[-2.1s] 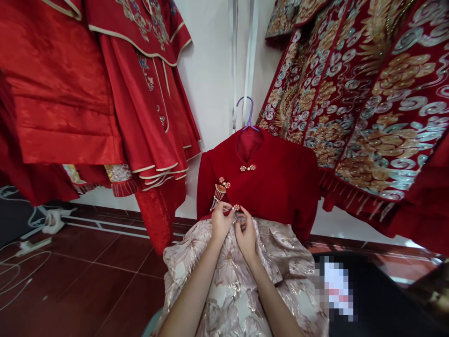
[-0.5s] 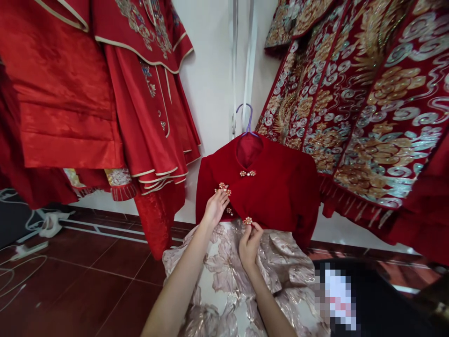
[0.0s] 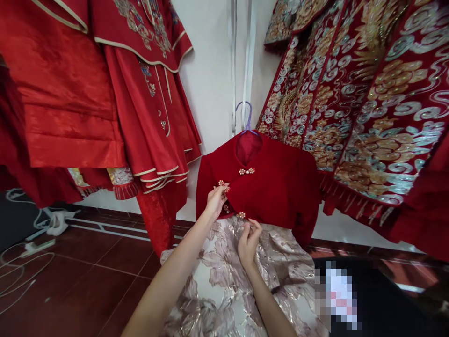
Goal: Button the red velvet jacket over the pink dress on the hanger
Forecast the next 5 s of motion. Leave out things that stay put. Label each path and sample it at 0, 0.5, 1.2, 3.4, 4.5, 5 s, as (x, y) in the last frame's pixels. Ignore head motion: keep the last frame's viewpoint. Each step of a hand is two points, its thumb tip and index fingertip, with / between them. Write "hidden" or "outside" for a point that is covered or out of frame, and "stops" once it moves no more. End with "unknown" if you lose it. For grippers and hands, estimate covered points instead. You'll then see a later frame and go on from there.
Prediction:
red velvet jacket: (258, 187) (260, 187) (257, 183) (261, 161) (204, 207) (204, 207)
pink floral dress: (237, 277) (237, 277) (237, 277) (241, 243) (237, 249) (237, 261)
left hand: (228, 186)/(230, 184) (248, 176)/(250, 171) (248, 173)/(246, 171) (210, 153)/(210, 161) (203, 157)/(203, 157) (209, 167)/(213, 173)
right hand: (248, 226)/(250, 222) (247, 226)/(248, 222) (257, 171)/(258, 165) (318, 163)/(308, 159) (300, 166)/(304, 169) (309, 187)/(304, 181)

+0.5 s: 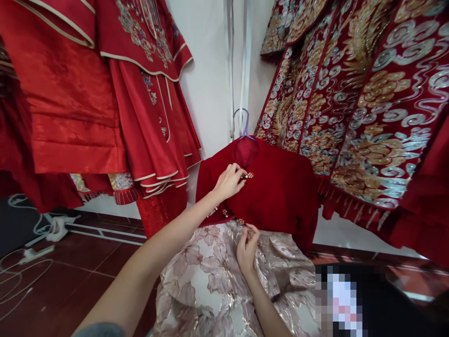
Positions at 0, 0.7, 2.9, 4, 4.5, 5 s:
red velvet jacket: (258, 191) (255, 187) (259, 165) (203, 211) stops
pink floral dress: (233, 279) (233, 279) (239, 247) (234, 253) (234, 266) (234, 264)
left hand: (246, 180)/(248, 175) (245, 177)/(243, 175) (208, 158)/(209, 166) (202, 161)/(202, 162) (208, 172)/(211, 177) (216, 164)/(215, 168)
right hand: (246, 230)/(247, 226) (254, 176)/(254, 170) (314, 167)/(304, 163) (297, 170)/(301, 173) (305, 191)/(300, 185) (313, 184)/(314, 180)

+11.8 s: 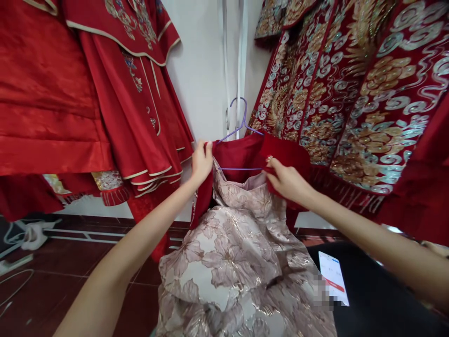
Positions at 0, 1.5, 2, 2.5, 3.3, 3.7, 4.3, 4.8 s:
red velvet jacket: (256, 157) (254, 182) stops
left hand: (214, 143)/(214, 147) (236, 177)/(238, 172) (242, 177)/(240, 172) (242, 174)/(241, 173) (243, 174)/(245, 172) (236, 174)/(239, 176) (245, 193)/(251, 184) (219, 189)/(216, 184)
right hand: (265, 174)/(264, 171) (244, 170)/(244, 169) (249, 171)/(246, 168) (246, 172)/(248, 168) (244, 180)/(249, 165) (244, 194)/(249, 173) (249, 197)/(248, 193) (234, 201)/(231, 193)

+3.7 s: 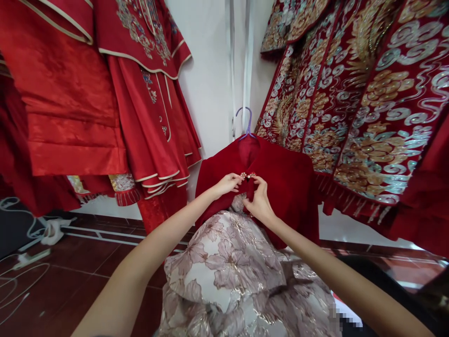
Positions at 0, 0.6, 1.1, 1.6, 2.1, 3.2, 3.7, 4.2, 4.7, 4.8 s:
left hand: (241, 180)/(243, 181) (249, 198)/(255, 190) (224, 194)/(221, 188) (224, 196)/(223, 190) (225, 194)/(223, 190) (215, 204)/(218, 201) (230, 214)/(231, 220) (232, 218)/(229, 211) stops
right hand: (248, 199)/(253, 179) (251, 202)/(251, 198) (238, 205)/(235, 198) (231, 194)/(226, 189) (229, 193)/(225, 188) (244, 208)/(242, 202) (245, 220)/(243, 219) (241, 226)/(241, 221) (233, 213)/(228, 208) (234, 212)/(230, 206)

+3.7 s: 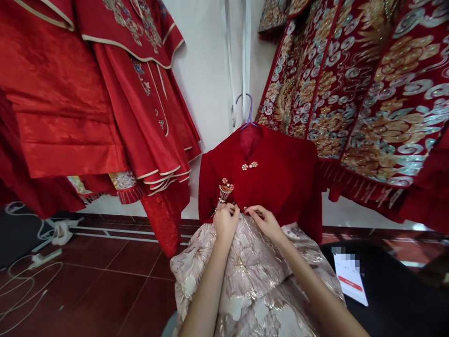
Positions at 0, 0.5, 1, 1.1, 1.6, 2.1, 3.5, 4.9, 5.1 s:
left hand: (234, 206)/(236, 212) (237, 210)/(233, 204) (238, 208)/(237, 205) (237, 207)/(236, 204) (234, 206)/(235, 202) (233, 208)/(236, 204) (235, 207)/(235, 205) (228, 183)/(229, 182) (227, 181)/(228, 182)
right hand: (250, 211)/(247, 210) (246, 217)/(246, 213) (237, 205)/(232, 200) (238, 204)/(234, 199) (238, 204)/(234, 199) (239, 205)/(235, 200) (243, 217)/(242, 207) (264, 211)/(260, 200) (273, 208)/(268, 196)

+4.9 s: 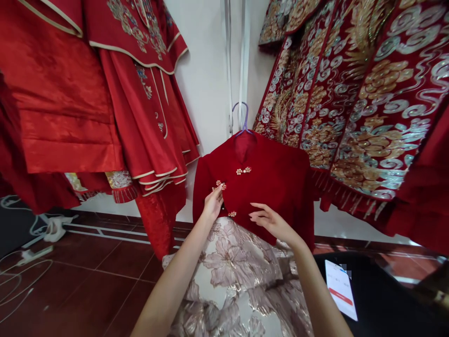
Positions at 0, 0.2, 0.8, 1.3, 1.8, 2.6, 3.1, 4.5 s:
red velvet jacket: (254, 187) (253, 187) (251, 187) (252, 187) (252, 187) (254, 186) (254, 183) (252, 157)
pink floral dress: (239, 277) (239, 277) (239, 277) (239, 277) (239, 277) (239, 277) (239, 277) (240, 256)
left hand: (221, 187)/(223, 186) (221, 185)/(222, 186) (219, 185)/(221, 185) (218, 185)/(220, 187) (225, 190)/(224, 189) (248, 172)/(246, 171) (247, 170)/(247, 170) (228, 181)/(216, 186)
right hand: (255, 217)/(252, 205) (263, 214)/(260, 202) (276, 211)/(271, 199) (290, 208)/(283, 195) (289, 212)/(282, 197) (288, 211)/(281, 199) (270, 211)/(262, 201) (270, 166)/(287, 153)

